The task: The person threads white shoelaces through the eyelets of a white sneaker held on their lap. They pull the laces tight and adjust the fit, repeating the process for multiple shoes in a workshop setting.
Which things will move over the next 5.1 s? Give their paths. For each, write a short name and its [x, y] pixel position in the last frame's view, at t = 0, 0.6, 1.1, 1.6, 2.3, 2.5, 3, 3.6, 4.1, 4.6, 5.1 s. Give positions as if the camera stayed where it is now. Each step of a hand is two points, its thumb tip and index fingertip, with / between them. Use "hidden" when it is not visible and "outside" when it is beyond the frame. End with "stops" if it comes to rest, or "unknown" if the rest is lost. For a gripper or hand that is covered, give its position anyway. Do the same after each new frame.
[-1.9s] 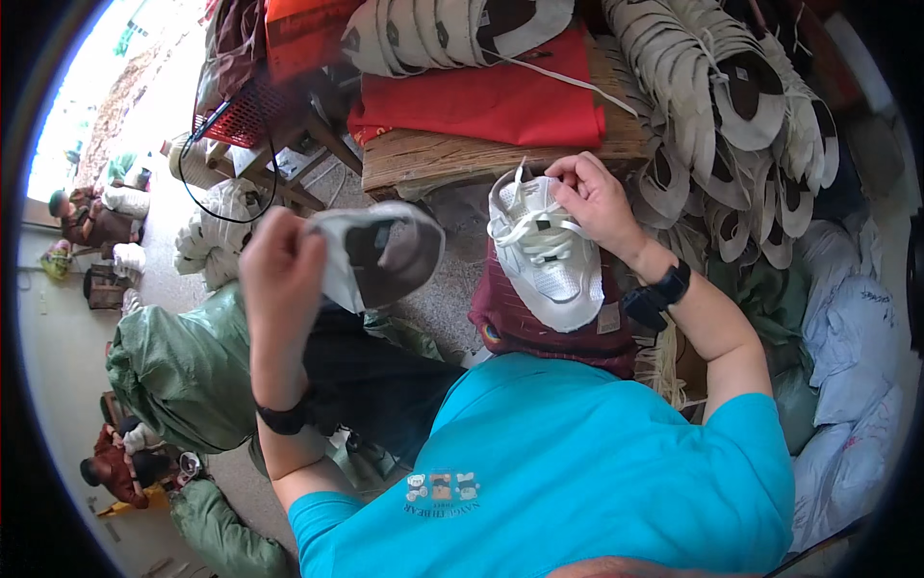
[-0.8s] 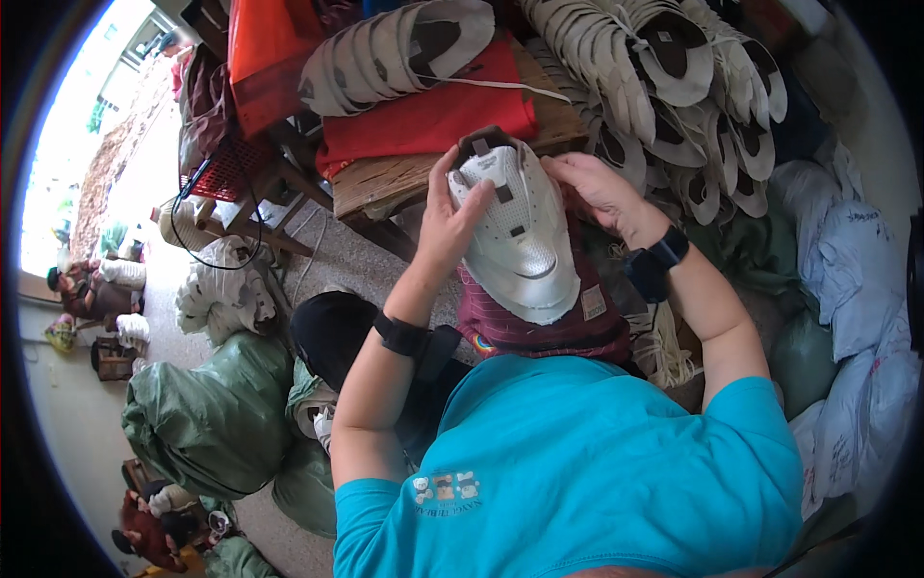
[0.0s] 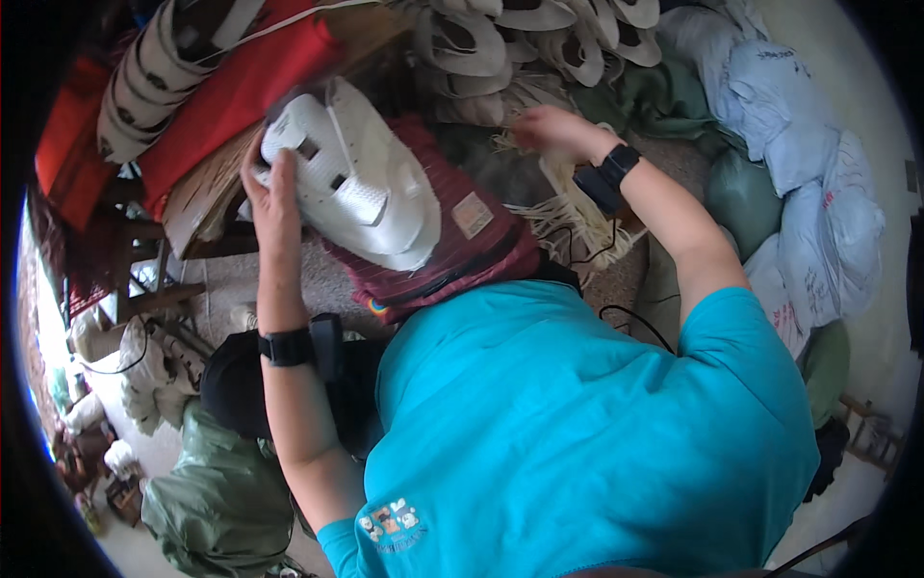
white mesh sneaker upper: [351, 176] [358, 171] [354, 171] [352, 156] [277, 181] [277, 181] [317, 183] [318, 181] [325, 179] [333, 176] [337, 186]
white shoelace: hidden hidden [561, 164] [523, 119] [421, 141] [371, 180] [356, 175] [359, 174] [357, 180] [357, 181] [339, 188]
left hand: [278, 152]/[264, 135] [279, 151]/[266, 140] [278, 154]/[266, 142] [310, 157]/[246, 117] [342, 251]/[362, 256] [378, 200]/[383, 204] [338, 202]/[341, 186] [338, 200]/[345, 182] [345, 201]/[346, 184] [355, 203]/[340, 185] [300, 215]/[302, 206]
right hand: [512, 126]/[513, 135] [549, 169]/[556, 171] [565, 169]/[569, 170] [520, 116]/[515, 124] [518, 39]/[508, 27] [383, 158]/[355, 159] [375, 155]/[374, 147] [372, 163]/[374, 150] [366, 174]/[364, 161] stops

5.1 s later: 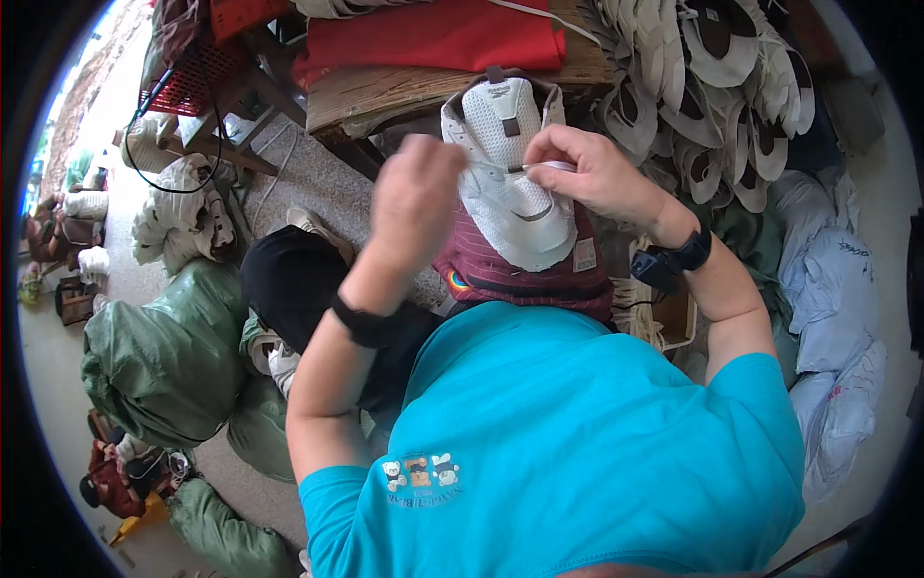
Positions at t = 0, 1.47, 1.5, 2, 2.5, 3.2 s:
left hand: [455, 170]/[464, 164] [485, 177]/[488, 196] [486, 175]/[488, 195] [480, 181]/[486, 143] [485, 179]/[476, 167] [508, 134]/[497, 131]
right hand: [536, 173]/[535, 166] [629, 158]/[619, 155] [612, 154]/[601, 150] [550, 164]/[557, 166] [535, 164]/[539, 138] [551, 169]/[555, 145]

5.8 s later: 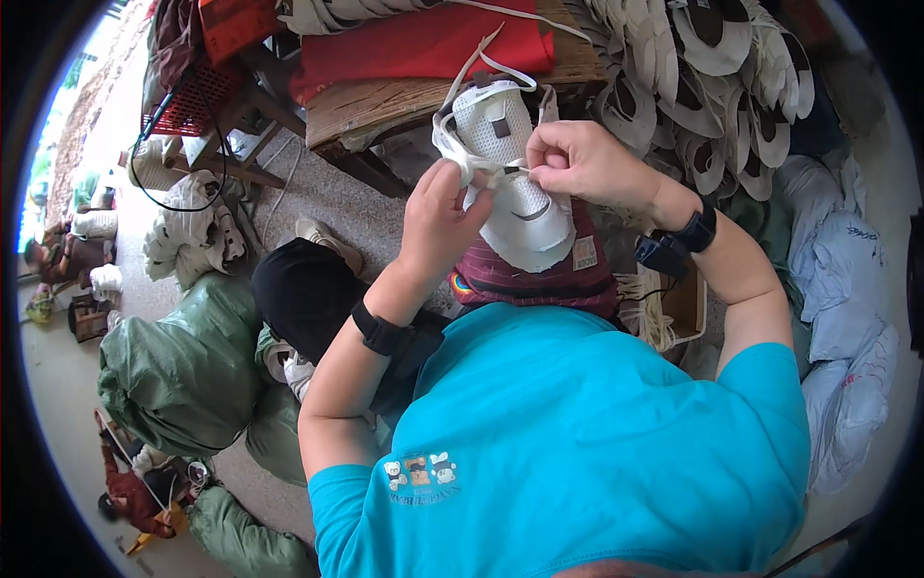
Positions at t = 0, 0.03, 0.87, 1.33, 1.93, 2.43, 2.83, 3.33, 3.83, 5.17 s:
white shoelace: [484, 165] [483, 165] [467, 117] [463, 135] [469, 158] [459, 120] [502, 158] [512, 160] stops
left hand: [489, 195]/[478, 184] [491, 194]/[480, 182] [344, 13]/[353, 78] [400, 44]/[426, 89] outside/[387, 58] [310, 36]/[390, 48] [203, 209]/[206, 221] [214, 218]/[228, 204] [460, 171]/[477, 186] [476, 159]/[463, 153]
right hand: [539, 175]/[542, 170] [539, 175]/[542, 171] [544, 240]/[535, 229] [508, 185]/[499, 172] [491, 181]/[506, 173] [471, 108]/[448, 116] [669, 43]/[647, 32] [732, 154]/[724, 150] [555, 140]/[545, 156] [525, 143]/[540, 143]

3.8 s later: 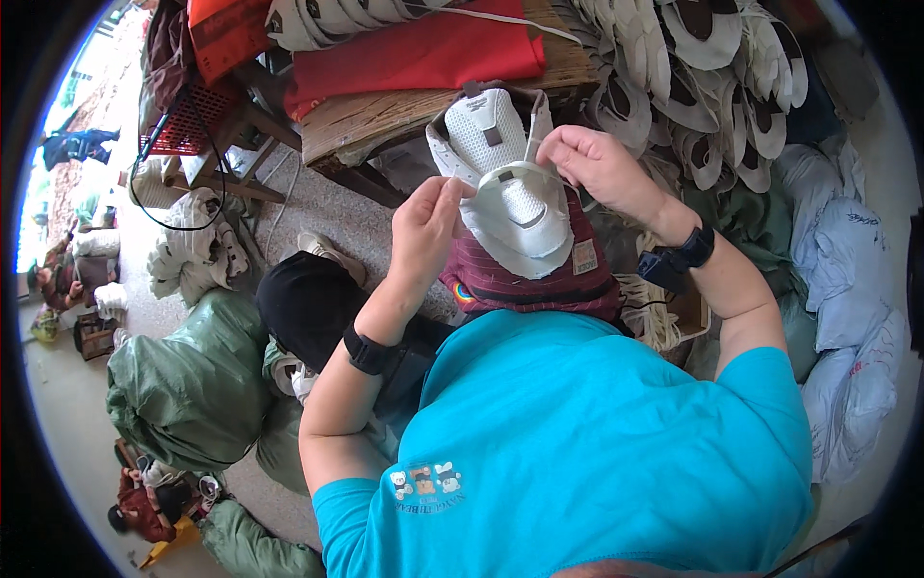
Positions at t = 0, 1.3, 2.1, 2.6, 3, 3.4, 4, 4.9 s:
white shoelace: [505, 169] [510, 173] [498, 167] [504, 163] [503, 147] [496, 155] [494, 161] [498, 155]
left hand: [456, 182]/[473, 196] [471, 169]/[457, 163] [427, 63]/[451, 77] [306, 28]/[345, 1] [186, 187]/[189, 172] [402, 176]/[395, 157] [476, 193]/[474, 186] [237, 196]/[245, 140]
right hand: [548, 146]/[539, 163] [518, 151]/[534, 149] [483, 65]/[478, 103] unknown

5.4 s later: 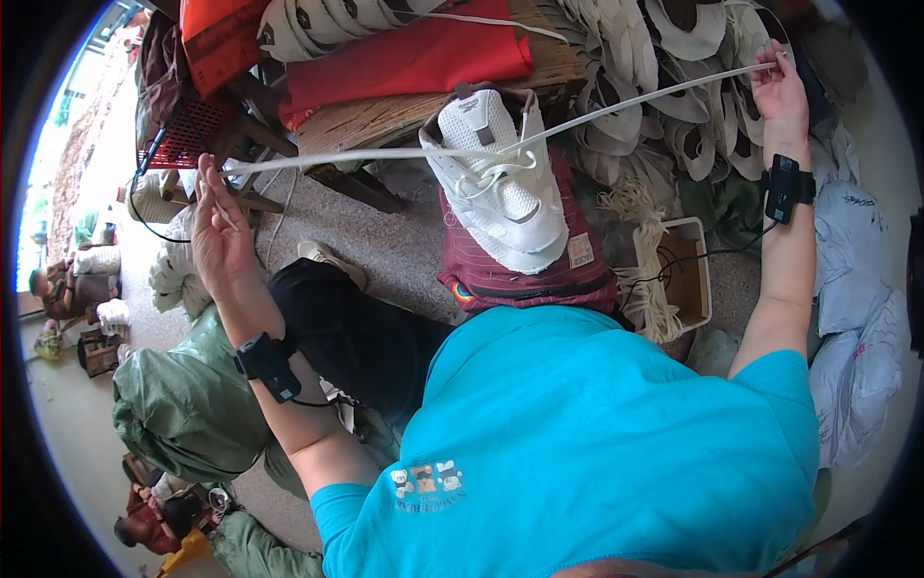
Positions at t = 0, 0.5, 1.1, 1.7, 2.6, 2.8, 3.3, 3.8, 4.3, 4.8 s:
left hand: [203, 200]/[200, 167] [175, 255]/[170, 238] [404, 162]/[408, 156] [442, 175]/[438, 183] [462, 152]/[450, 160] [467, 114]/[472, 129] [468, 151]/[461, 139] [470, 156]/[460, 142] stops
right hand: [775, 48]/[769, 39] [761, 54]/[754, 44] [540, 142]/[545, 142] [535, 147]/[528, 130] [511, 131]/[521, 136] [501, 117]/[501, 128] [513, 118]/[508, 112] [502, 136]/[496, 129] [503, 125]/[497, 113] [505, 136]/[501, 120]

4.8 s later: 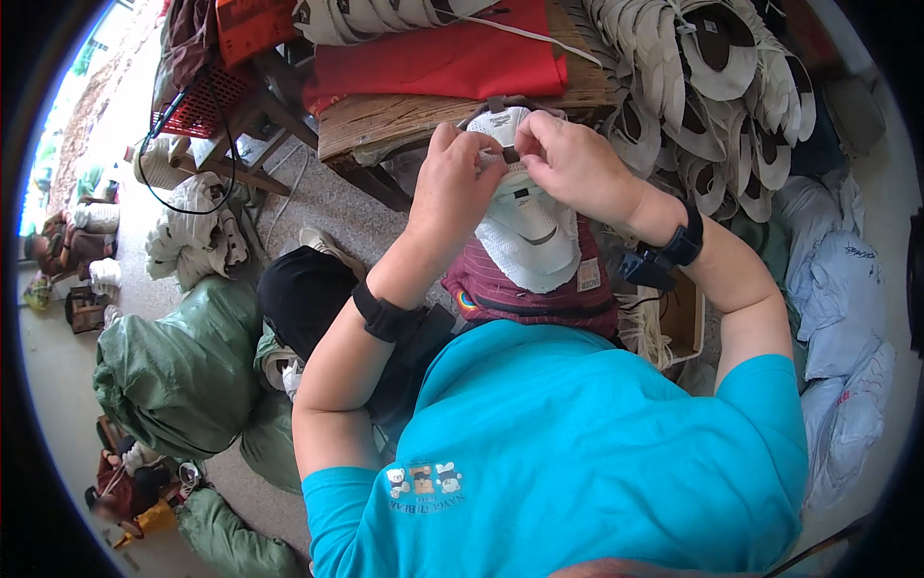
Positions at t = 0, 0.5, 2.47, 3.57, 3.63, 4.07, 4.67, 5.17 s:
white mesh sneaker upper: [521, 198] [523, 196] [526, 168] [524, 194] stops
white shoelace: [514, 179] [516, 176] [543, 172] [525, 169] [519, 164] [510, 170] [509, 179] [514, 171]
left hand: [500, 169]/[492, 152] [498, 161]/[491, 149] [499, 162]/[495, 158] [483, 162]/[491, 149] [416, 136]/[429, 126] [382, 185]/[369, 155] [473, 193]/[466, 183] [481, 190]/[459, 192]
right hand: [530, 152]/[529, 136] [529, 141]/[526, 125] [508, 296]/[510, 285] [601, 92]/[605, 87] [639, 83]/[642, 80] [614, 107]/[611, 98] [548, 171]/[545, 156] [544, 154]/[537, 151]

